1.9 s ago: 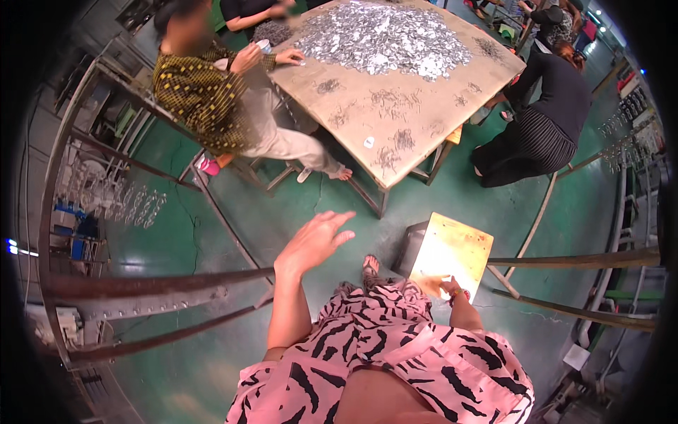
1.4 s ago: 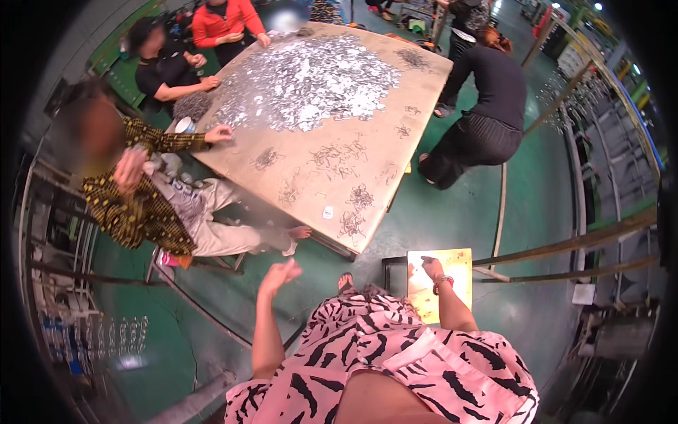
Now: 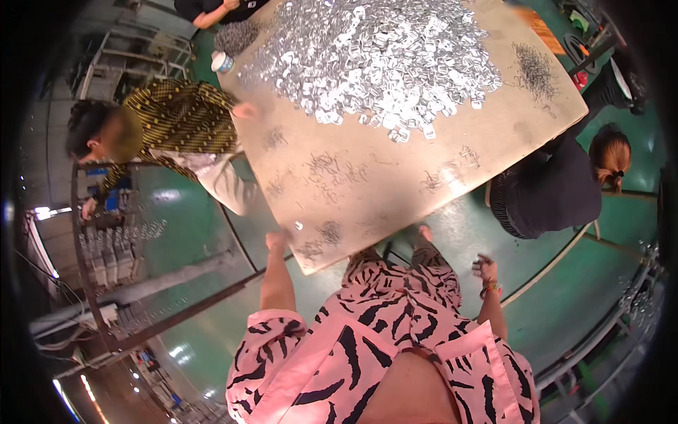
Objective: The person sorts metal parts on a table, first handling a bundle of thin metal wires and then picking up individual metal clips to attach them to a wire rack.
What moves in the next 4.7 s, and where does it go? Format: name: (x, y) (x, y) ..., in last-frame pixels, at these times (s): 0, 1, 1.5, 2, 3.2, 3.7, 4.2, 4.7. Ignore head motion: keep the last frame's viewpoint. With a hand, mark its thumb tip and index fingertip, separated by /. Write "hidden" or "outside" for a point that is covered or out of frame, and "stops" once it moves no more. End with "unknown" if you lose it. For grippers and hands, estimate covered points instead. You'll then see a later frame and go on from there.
left hand: (289, 234)/(283, 233) (335, 177)/(320, 166) (328, 169)/(324, 160) (311, 167)/(304, 155) (377, 181)/(375, 167) (399, 209)/(393, 194) (404, 213)/(393, 198) (404, 212)/(386, 196)
right hand: (480, 259)/(478, 253) (405, 129)/(394, 112) (406, 173)/(393, 150) (412, 169)/(399, 157) (397, 192)/(383, 165) (410, 178)/(398, 161) (414, 168)/(396, 153) (410, 177)/(393, 159)

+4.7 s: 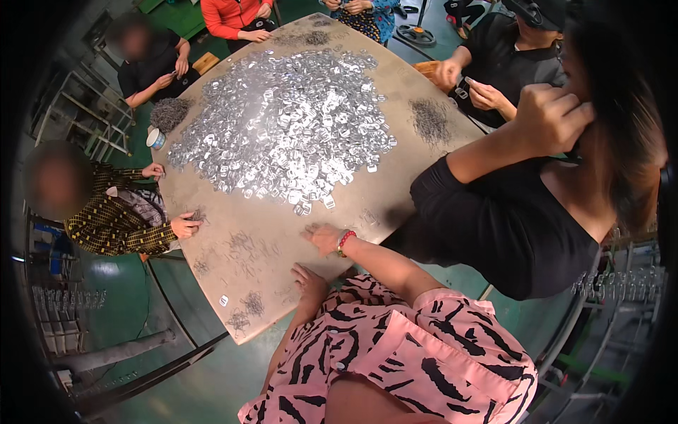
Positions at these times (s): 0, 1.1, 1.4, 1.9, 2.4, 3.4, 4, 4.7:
tangled bundle of thin metal wires: (169, 113) (169, 113) (169, 113) (169, 113) (169, 113) (237, 213) (262, 204) (296, 208)
left hand: (320, 279)/(301, 266) (317, 278)/(296, 265) (309, 275)/(293, 265) (170, 207)/(183, 198) (174, 178)/(193, 172) (188, 231)/(206, 228) (210, 227)/(231, 241) (210, 215)/(226, 208)
right hand: (319, 246)/(302, 231) (312, 241)/(300, 219) (340, 203)/(331, 186) (264, 195)/(264, 197) (272, 178)/(265, 187) (228, 181)/(238, 197) (231, 170)/(230, 171) (255, 190)/(263, 183)

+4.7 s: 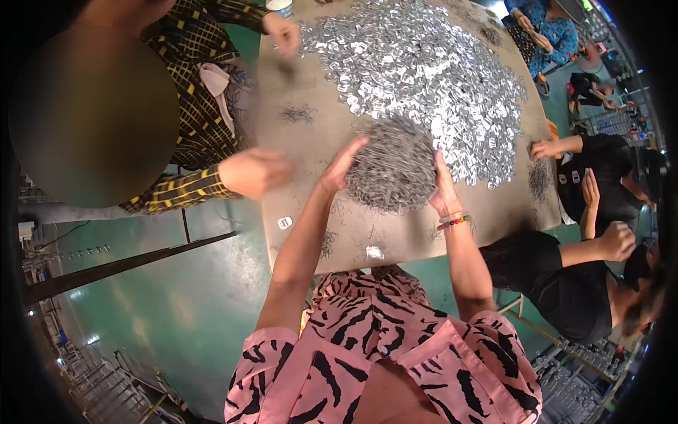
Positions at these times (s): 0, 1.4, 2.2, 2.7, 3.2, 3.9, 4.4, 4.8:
tangled bundle of thin metal wires: (391, 165) (363, 153) (363, 168) (381, 162) (447, 159) (423, 176) (397, 173) (397, 175)
left hand: (365, 136)/(375, 137) (372, 188)/(381, 178) (384, 190)/(377, 178) (352, 183)/(352, 169) (375, 165)/(382, 157) (383, 169)/(401, 170) (371, 194)/(371, 173) (365, 186)/(367, 176)
right hand: (438, 150)/(428, 141) (443, 201)/(430, 175) (424, 229)/(436, 189) (426, 225)/(445, 184) (450, 188)/(463, 163) (442, 205)/(470, 167) (427, 206)/(446, 181) (431, 206)/(449, 179)

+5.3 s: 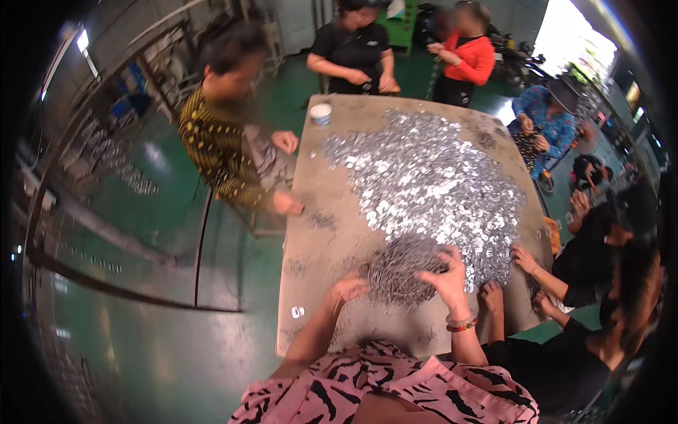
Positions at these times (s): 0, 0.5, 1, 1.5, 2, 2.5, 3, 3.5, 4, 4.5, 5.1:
tangled bundle of thin metal wires: (407, 270) (408, 264) (408, 258) (407, 252) (399, 255) (394, 256) (390, 250) (391, 249) (394, 250) (404, 243) (397, 249)
left hand: (371, 282)/(374, 262) (373, 285)/(375, 258) (360, 265)/(365, 244) (367, 277)/(367, 253) (367, 280)/(368, 251) (361, 284)/(360, 260) (357, 278)/(358, 259) (365, 276)/(366, 256) (364, 276)/(360, 258) (371, 272)/(370, 247) (370, 278)/(369, 254)
right hand: (415, 276)/(429, 257) (414, 274)/(431, 247) (416, 261)/(429, 240) (414, 258)/(423, 234) (403, 267)/(413, 244) (397, 261)/(409, 240) (396, 252)/(409, 229) (396, 254)/(407, 232) (402, 261)/(410, 235) (405, 244)/(418, 213) (404, 255)/(415, 231)

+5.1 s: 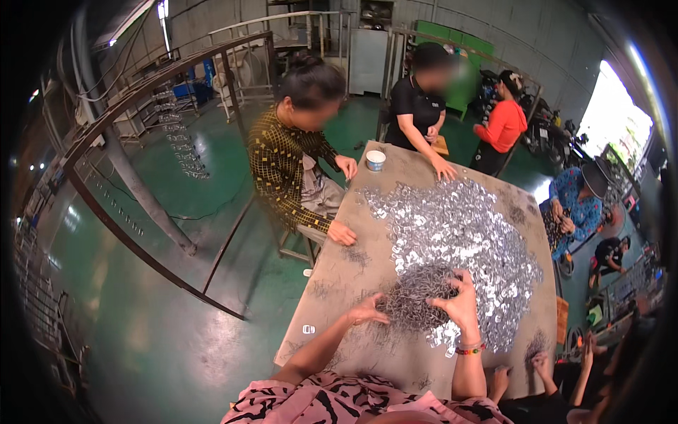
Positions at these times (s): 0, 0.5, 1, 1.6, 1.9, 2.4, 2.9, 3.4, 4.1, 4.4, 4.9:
tangled bundle of thin metal wires: (422, 297) (423, 296) (424, 297) (433, 298) (421, 308) (436, 300) (431, 302) (426, 303) (414, 298) (411, 300) (404, 294)
left hand: (389, 318)/(393, 297) (384, 321)/(388, 293) (386, 319)/(387, 297) (402, 325)/(405, 297) (387, 329)/(390, 307) (397, 330)/(402, 303) (380, 323)/(383, 298) (385, 325)/(391, 301) (385, 326)/(391, 309) (376, 320)/(383, 301) (364, 316)/(371, 300)
right hand: (429, 302)/(443, 284) (429, 303)/(441, 284) (428, 302)/(441, 285) (438, 304)/(450, 284) (428, 309)/(452, 280) (442, 307)/(455, 285) (437, 302)/(450, 288) (432, 308)/(447, 287) (422, 307)/(434, 286) (417, 305)/(429, 283) (419, 304)/(427, 282)

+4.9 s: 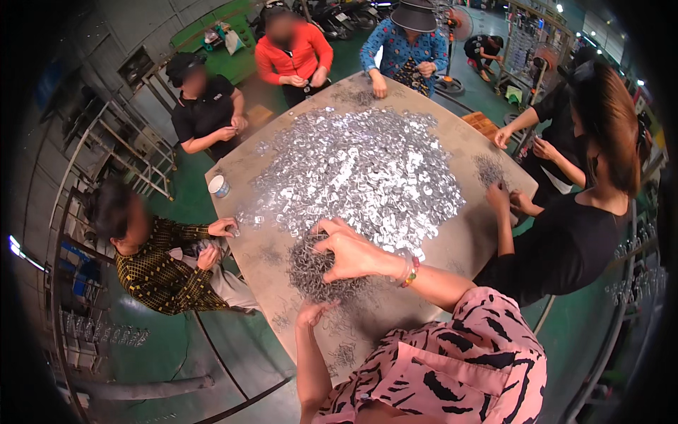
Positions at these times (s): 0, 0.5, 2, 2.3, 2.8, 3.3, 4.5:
tangled bundle of thin metal wires: (326, 267) (331, 265) (341, 260) (337, 253) (337, 245) (339, 235) (328, 263)
left hand: (327, 305)/(320, 288) (336, 302)/(325, 286) (339, 294)/(326, 278) (334, 296)/(320, 279) (336, 282)/(326, 264) (345, 285)/(326, 266) (335, 295)/(324, 279)
right hand: (329, 277)/(317, 253) (332, 273)/(323, 251) (337, 267)/(331, 242) (335, 264)/(327, 237) (338, 249)/(330, 226) (340, 246)/(325, 218) (325, 273)/(319, 250)

